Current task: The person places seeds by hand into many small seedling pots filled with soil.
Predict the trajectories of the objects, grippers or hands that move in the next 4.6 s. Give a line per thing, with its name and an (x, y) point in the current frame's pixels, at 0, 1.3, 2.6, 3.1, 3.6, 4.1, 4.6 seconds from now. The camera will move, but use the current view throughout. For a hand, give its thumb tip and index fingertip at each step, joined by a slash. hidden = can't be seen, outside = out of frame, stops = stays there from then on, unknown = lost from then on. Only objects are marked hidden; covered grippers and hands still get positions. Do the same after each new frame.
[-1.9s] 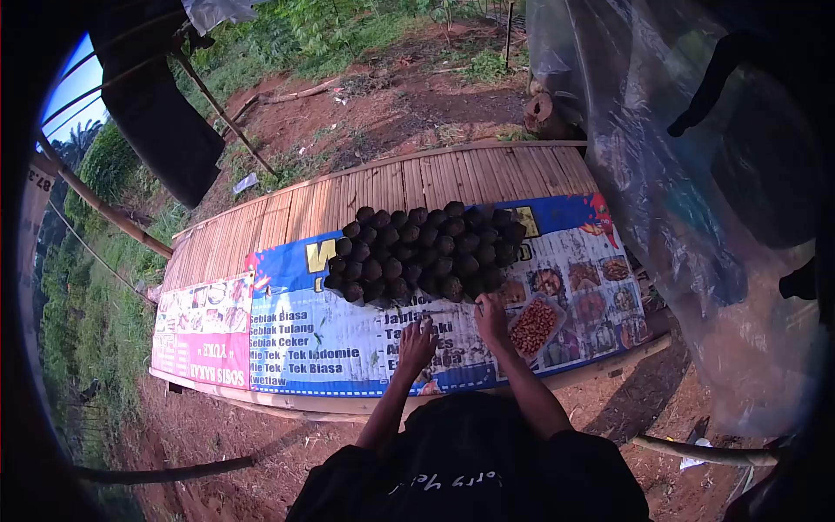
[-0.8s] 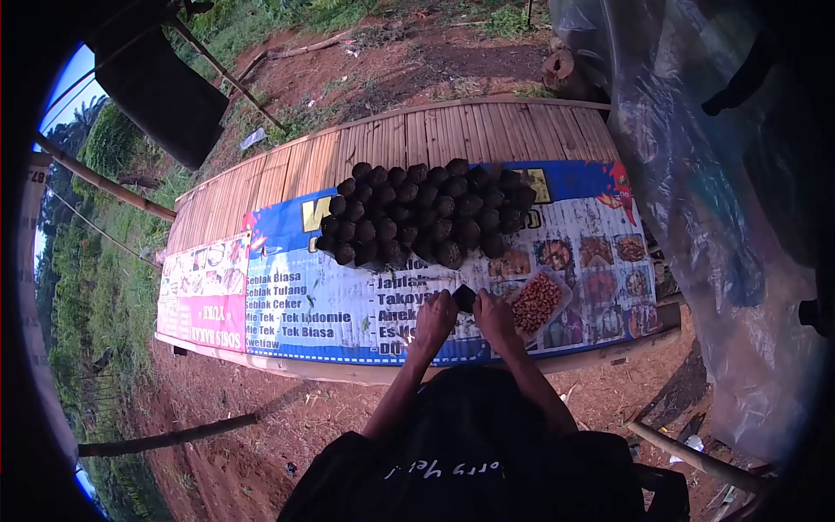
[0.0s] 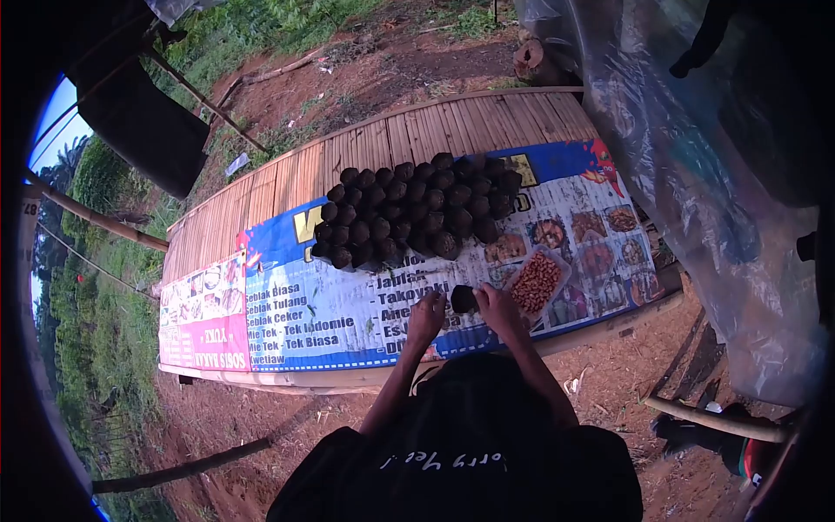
small black soil-filled seedling pot: (463, 299) (462, 300) (448, 307) stops
right hand: (476, 293)/(481, 294) (478, 274)/(477, 277) (452, 299)/(455, 297) (454, 306)/(456, 304) (459, 308)/(458, 304) (461, 306)/(460, 303) (455, 300)/(458, 297)

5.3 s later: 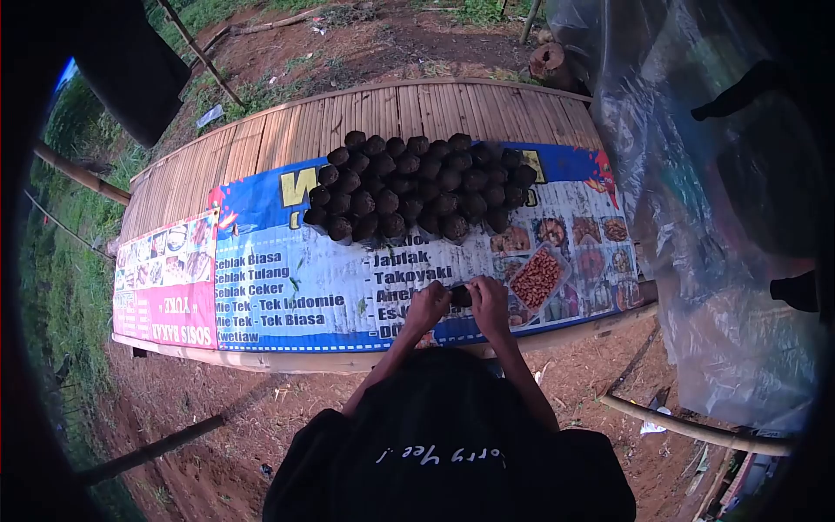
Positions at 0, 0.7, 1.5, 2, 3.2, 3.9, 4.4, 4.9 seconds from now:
left hand: (450, 293)/(444, 293) (450, 294)/(443, 294) (458, 304)/(447, 295) (455, 308)/(456, 278) unknown

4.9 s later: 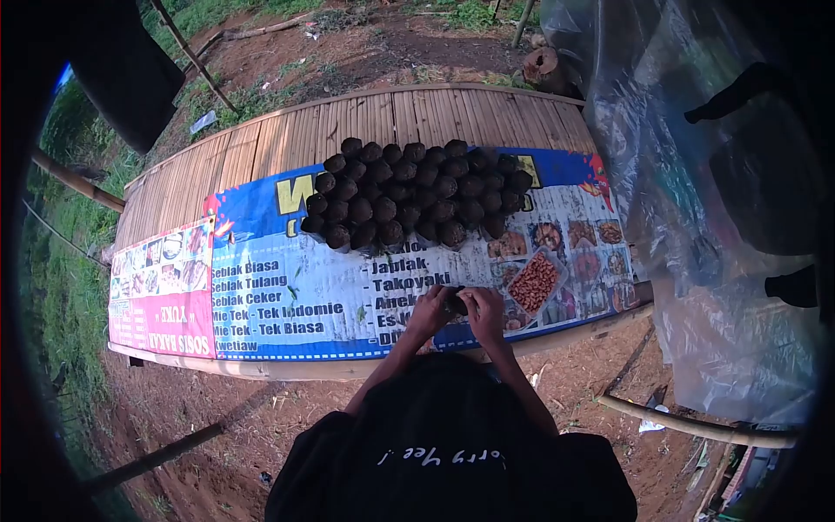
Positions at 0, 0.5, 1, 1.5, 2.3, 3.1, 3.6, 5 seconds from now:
small black soil-filled seedling pot: (455, 300) (454, 300) (456, 300) (456, 299) (457, 302) (467, 308) (473, 303) (470, 301)
left hand: (455, 313)/(453, 291) (456, 312)/(454, 291) (456, 314)/(455, 292) (457, 313)/(455, 290) (457, 314)/(453, 289) (468, 321)/(460, 292) (472, 313)/(461, 289) (473, 312)/(462, 291)
right hand: (466, 296)/(466, 295) (465, 299)/(465, 295) (466, 298)/(467, 294) (467, 297)/(468, 294) (466, 298)/(468, 294) (478, 303)/(479, 300) (480, 296)/(482, 294) (486, 297)/(486, 295)

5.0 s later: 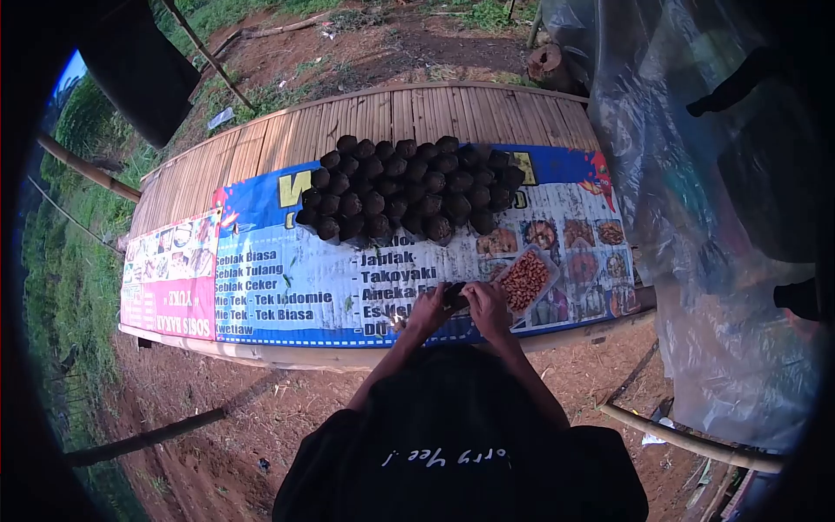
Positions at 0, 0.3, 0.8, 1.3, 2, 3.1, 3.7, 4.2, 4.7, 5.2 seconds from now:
thin wooden planting stick: (463, 294) (463, 295) (462, 293) hidden hidden (448, 299) (446, 296) (448, 292) (440, 294) (440, 292)
left hand: (457, 308)/(447, 287) (458, 308)/(446, 286) (457, 308)/(446, 285) (456, 310)/(447, 284) (455, 306)/(446, 284) (453, 317)/(444, 282) (446, 302)/(441, 297) (442, 298)/(439, 293) stops
right hand: (466, 292)/(467, 290) (466, 295)/(467, 293) (467, 293)/(467, 290) (464, 290)/(465, 288) (465, 289)/(465, 288) (512, 292)/(516, 278) (518, 296)/(523, 287) (515, 298)/(521, 293) (463, 295)/(463, 291) (464, 292)/(461, 287)

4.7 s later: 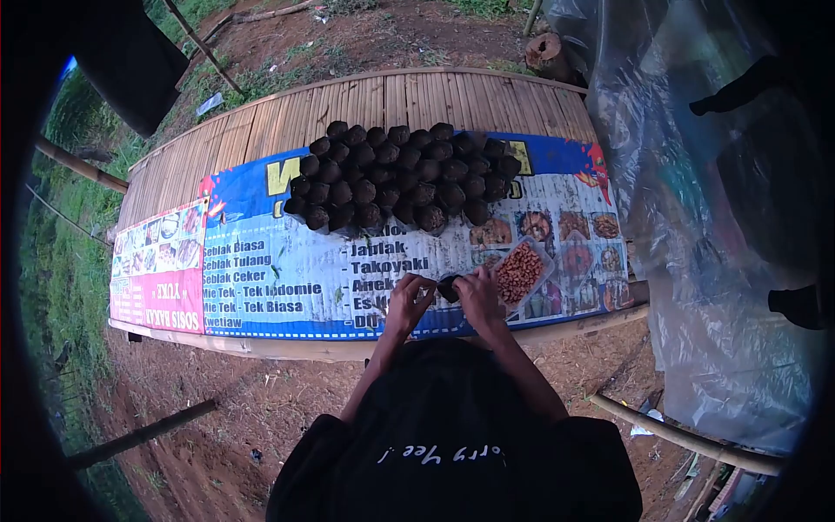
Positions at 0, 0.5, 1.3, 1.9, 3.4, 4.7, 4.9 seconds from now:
thin wooden planting stick: (433, 287) (433, 285) (440, 285) (438, 286) (471, 296) hidden hidden
left hand: (431, 293)/(430, 285) (431, 292)/(432, 284) (433, 293)/(433, 285) (433, 293)/(433, 285) (446, 308)/(445, 273) (442, 290)/(434, 292) (438, 296)/(433, 298)
right hand: (456, 287)/(456, 284) (457, 284)/(454, 279) (462, 291)/(459, 286) (461, 294)/(460, 291) (460, 291)/(464, 286) (467, 290)/(472, 294) (465, 294)/(471, 297)

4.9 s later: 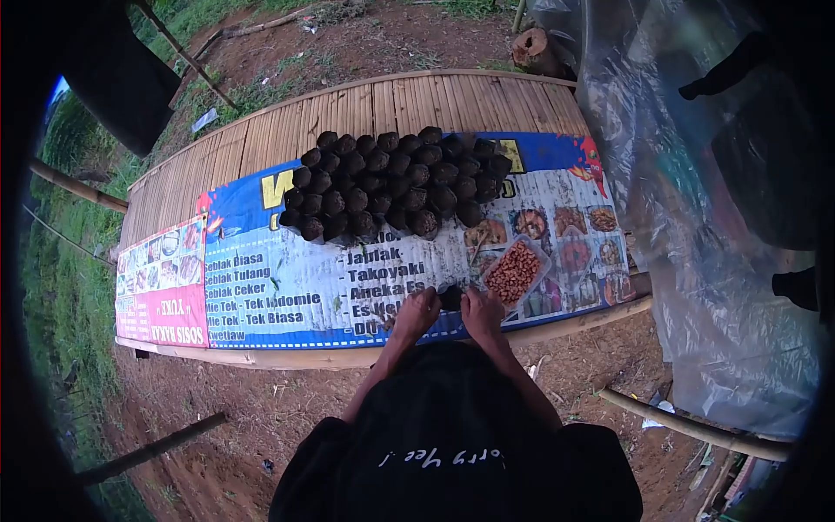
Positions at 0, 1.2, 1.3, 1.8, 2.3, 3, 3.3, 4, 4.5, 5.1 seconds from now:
right hand: (462, 296)/(467, 299) (471, 249)/(473, 246) (470, 250)/(472, 247) (463, 287)/(473, 288) (458, 298)/(464, 300) (450, 306)/(468, 311) (457, 307)/(466, 313) stops

